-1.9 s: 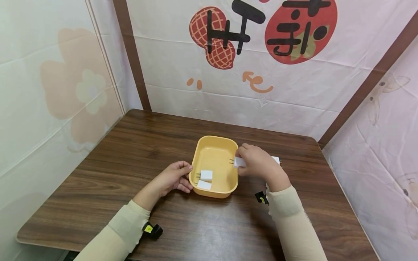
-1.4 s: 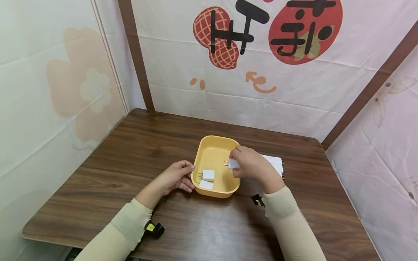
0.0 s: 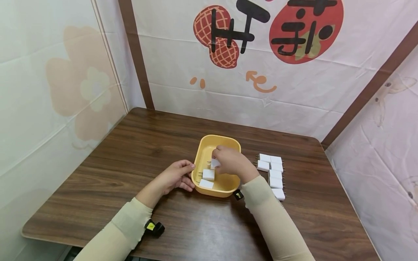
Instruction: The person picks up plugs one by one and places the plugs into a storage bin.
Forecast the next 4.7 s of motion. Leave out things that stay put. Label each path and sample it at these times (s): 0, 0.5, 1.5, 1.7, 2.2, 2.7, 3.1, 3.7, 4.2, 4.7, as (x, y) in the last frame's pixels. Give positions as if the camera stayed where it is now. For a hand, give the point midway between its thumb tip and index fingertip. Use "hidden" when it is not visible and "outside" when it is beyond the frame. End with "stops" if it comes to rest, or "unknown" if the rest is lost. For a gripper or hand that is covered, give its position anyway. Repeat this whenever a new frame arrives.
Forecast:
right hand: (207, 164) (204, 165) (202, 166) (202, 166) (199, 167) (198, 166) (201, 166) (204, 167) (207, 166) (210, 165)

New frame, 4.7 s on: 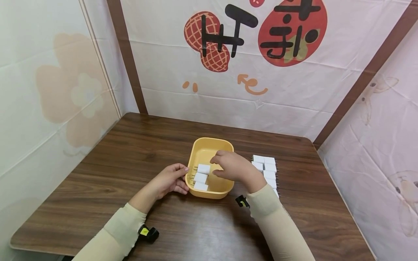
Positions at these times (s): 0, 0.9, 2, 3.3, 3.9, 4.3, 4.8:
right hand: (204, 168) (211, 164) (223, 160) (239, 161) (242, 164) stops

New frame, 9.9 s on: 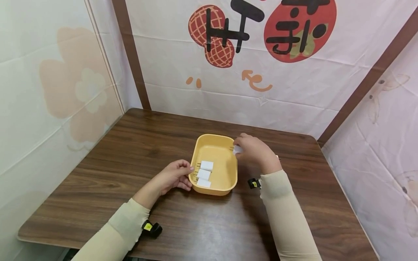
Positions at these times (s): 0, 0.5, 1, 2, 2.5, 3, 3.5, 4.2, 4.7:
white plug: (237, 149) (229, 149) (224, 148) (212, 153) (210, 153) (207, 154) (206, 155) stops
right hand: (226, 151) (220, 150) (215, 151) (205, 155) (201, 155) (198, 155) stops

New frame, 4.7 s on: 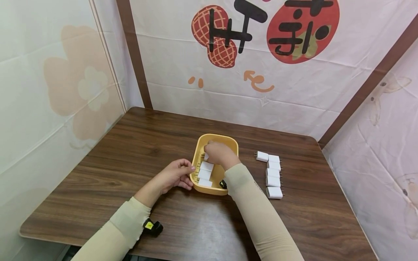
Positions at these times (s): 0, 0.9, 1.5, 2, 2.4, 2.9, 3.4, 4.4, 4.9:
right hand: (199, 157) (198, 157) (198, 156) (197, 152) (200, 151) (204, 151) (208, 156) (211, 160) (219, 155)

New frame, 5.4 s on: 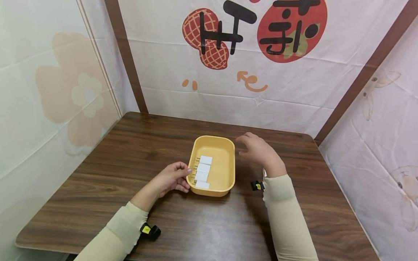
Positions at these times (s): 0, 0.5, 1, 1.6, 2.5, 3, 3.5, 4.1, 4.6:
white plug: (258, 155) (258, 155) (258, 155) (256, 154) (256, 154) (255, 154) (255, 152) (253, 147) (249, 145)
right hand: (230, 147) (238, 144) (244, 148) (246, 150) (247, 152) (247, 152) (246, 150) (244, 146) (240, 144)

